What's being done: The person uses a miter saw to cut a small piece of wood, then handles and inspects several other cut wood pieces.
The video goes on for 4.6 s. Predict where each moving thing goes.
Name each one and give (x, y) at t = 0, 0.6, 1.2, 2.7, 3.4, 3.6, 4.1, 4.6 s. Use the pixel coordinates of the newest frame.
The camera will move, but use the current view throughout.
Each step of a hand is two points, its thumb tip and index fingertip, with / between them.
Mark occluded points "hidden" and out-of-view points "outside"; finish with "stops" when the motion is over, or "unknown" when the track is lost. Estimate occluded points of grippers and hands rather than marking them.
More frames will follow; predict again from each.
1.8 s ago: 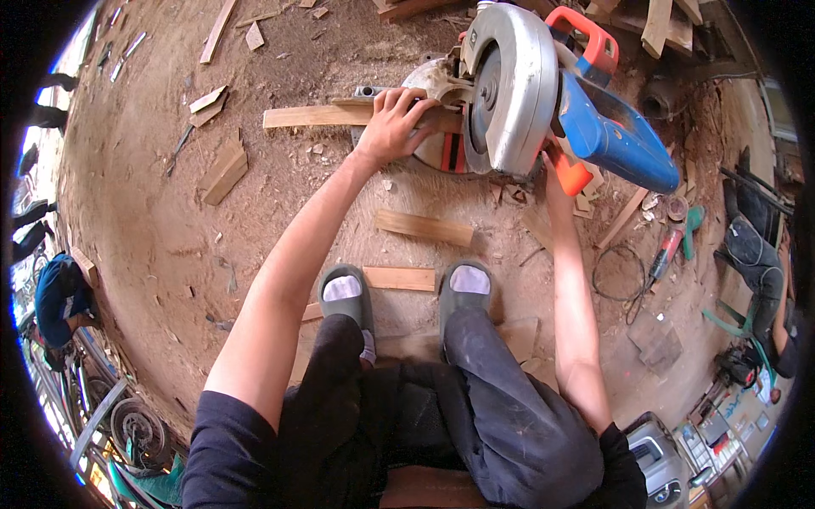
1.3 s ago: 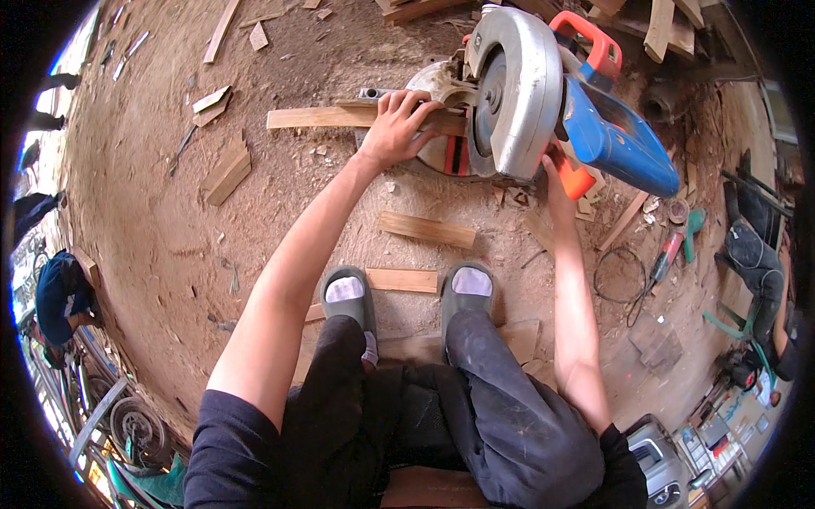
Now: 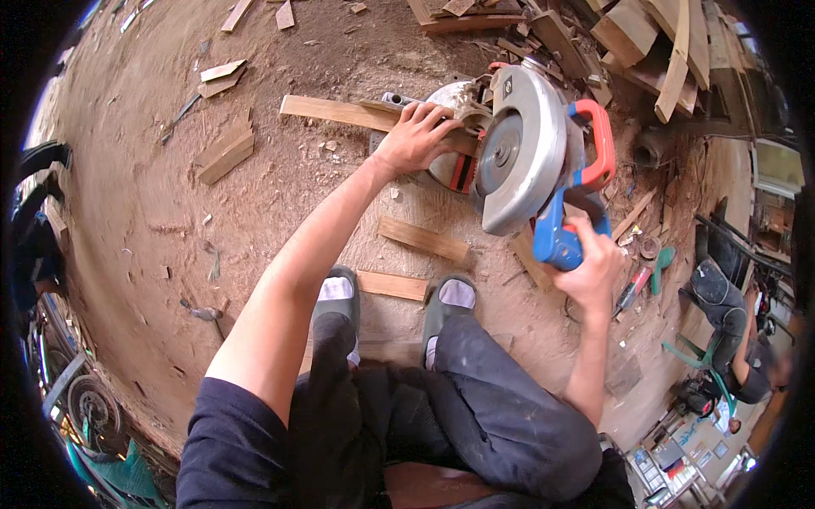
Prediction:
miter saw with blue handle: (535, 155) (521, 158) (521, 155) (519, 157) (514, 164) stops
left hand: (450, 149)/(462, 124) (448, 149)/(461, 124) (448, 150)/(462, 124) (448, 151)/(460, 126) (438, 157)/(452, 130) (437, 158)/(452, 133) stops
right hand: (546, 255)/(567, 223) (526, 253)/(546, 226) (528, 253)/(548, 229) (520, 254)/(542, 240) (516, 256)/(532, 245) (517, 255)/(529, 244) (510, 262)/(524, 245) (508, 263)/(521, 245)

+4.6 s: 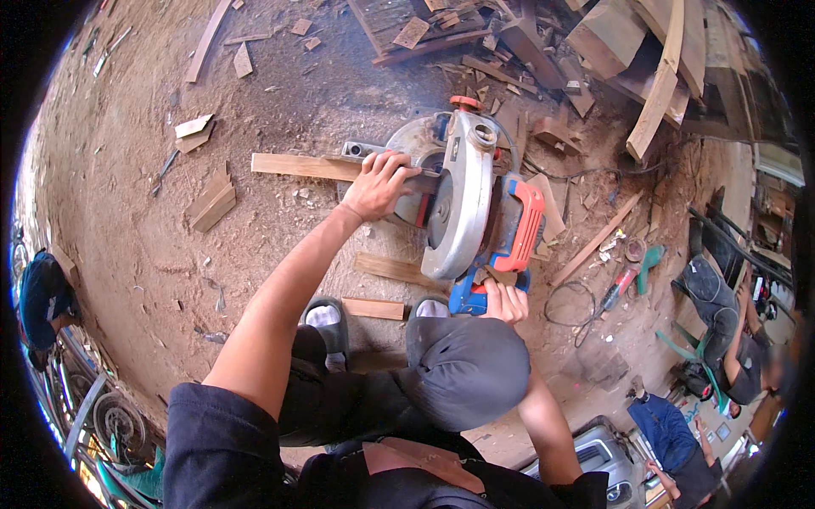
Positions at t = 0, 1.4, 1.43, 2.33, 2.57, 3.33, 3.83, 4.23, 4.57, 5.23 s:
miter saw with blue handle: (475, 206) (510, 215) stops
long wooden plank: (346, 171) (347, 173) (349, 172) (351, 173) (351, 173) (351, 173) (351, 173) (351, 173) (352, 153) (370, 167)
short cut wood piece: hidden (531, 215) (531, 215) (508, 225) (450, 263) (407, 262) (403, 258) (403, 263) stops
left hand: (407, 192)/(417, 169) (398, 200)/(417, 168) (387, 203)/(407, 171) (284, 181)/(272, 164) (348, 241)/(346, 220) (370, 267)/(387, 248) (370, 262)/(380, 249) (376, 250)/(375, 224) (292, 145)/(252, 129) (314, 158)/(291, 135)
right hand: (475, 296)/(488, 279) (565, 250)/(558, 243) (557, 243)/(548, 237) (528, 246)/(524, 239) (479, 283)/(477, 274) (430, 280)/(447, 262) (428, 277)/(432, 256) (424, 278)/(436, 253) (438, 271)/(451, 254) (428, 286)/(434, 269)

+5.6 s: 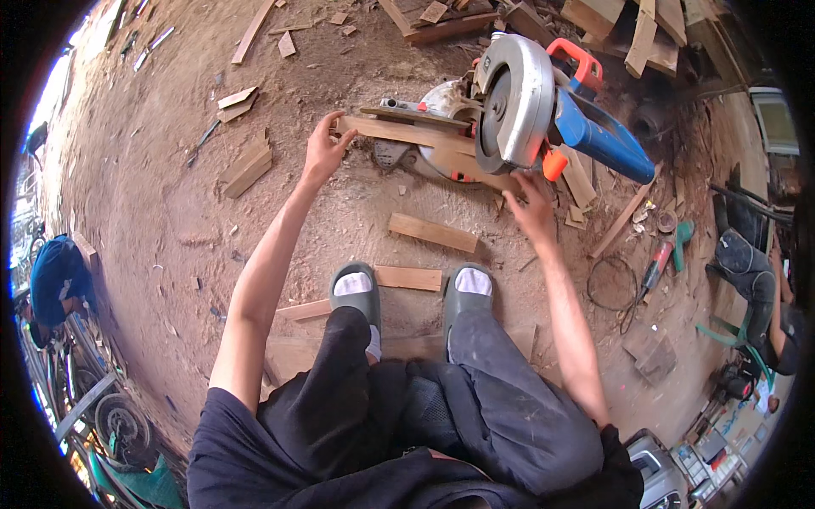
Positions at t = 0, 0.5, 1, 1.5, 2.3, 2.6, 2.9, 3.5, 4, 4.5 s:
long wooden plank: (410, 134) (406, 133) (411, 132) (424, 136) (425, 138) (437, 138) (447, 135) (437, 133) stops
short cut wood piece: (470, 169) (468, 145) (469, 143) (477, 147) hidden hidden hidden hidden hidden hidden
left hand: (355, 131)/(341, 112) (352, 132)/(342, 112) (356, 129)/(347, 110) (370, 137)/(357, 115) (411, 144)/(406, 108) (441, 149)/(443, 113) (449, 149)/(453, 115) stops
right hand: (504, 193)/(513, 173) (503, 173)/(527, 137) (505, 166)/(516, 137) (519, 178)/(532, 142) (541, 178)/(543, 157) (554, 176)/(550, 159) (561, 181)/(565, 160) (571, 401)/(553, 387) (507, 447)/(482, 467) (516, 253)/(511, 230)

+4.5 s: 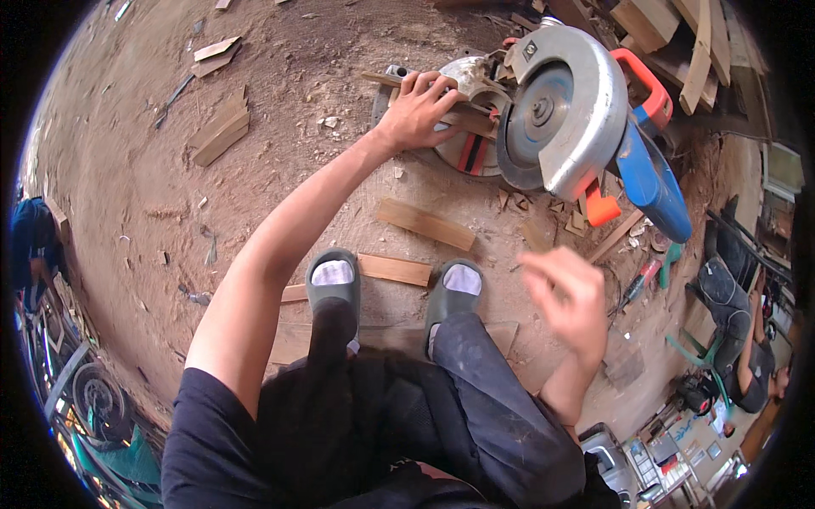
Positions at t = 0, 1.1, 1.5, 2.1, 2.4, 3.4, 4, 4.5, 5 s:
miter saw with blue handle: (585, 121) (585, 121) (585, 121) (585, 121) (585, 121) (585, 121) (583, 130) (556, 143) (546, 143)
left hand: (457, 127)/(463, 96) (454, 126)/(465, 97) (439, 127)/(453, 97) (456, 125)/(468, 96) (449, 125)/(461, 96) (455, 125)/(468, 96) (457, 126)/(467, 98) stops
right hand: (527, 280)/(525, 253) (561, 174)/(568, 160) (542, 163)/(548, 155) (578, 185)/(585, 169) (573, 174)/(575, 163) (690, 270)/(706, 215) (611, 226)/(637, 186) (562, 245)/(586, 217) (547, 242)/(566, 222)

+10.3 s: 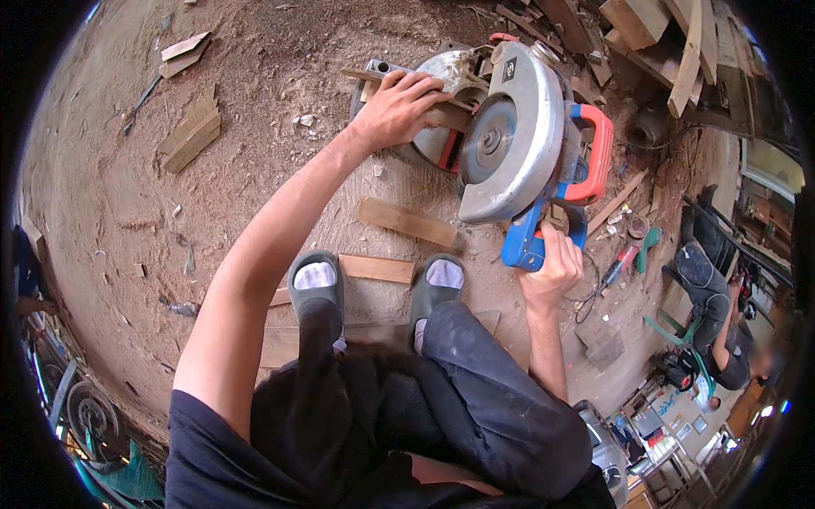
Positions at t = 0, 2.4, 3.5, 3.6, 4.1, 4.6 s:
miter saw with blue handle: (523, 144) (511, 152) (502, 146) (499, 142) (551, 118) (543, 117)
long wooden plank: (436, 112) (436, 113) (429, 113) (426, 110) (427, 108) (419, 106)
left hand: (431, 122)/(451, 94) (429, 124)/(448, 96) (430, 124)/(447, 97) (429, 125)/(447, 97) (431, 122)/(447, 95) (414, 124)/(429, 88)
right hand: (520, 239)/(540, 223) (520, 238)/(529, 228) (502, 234)/(515, 222) (496, 231)/(510, 220) (583, 200)/(622, 184) (636, 259)/(677, 235)

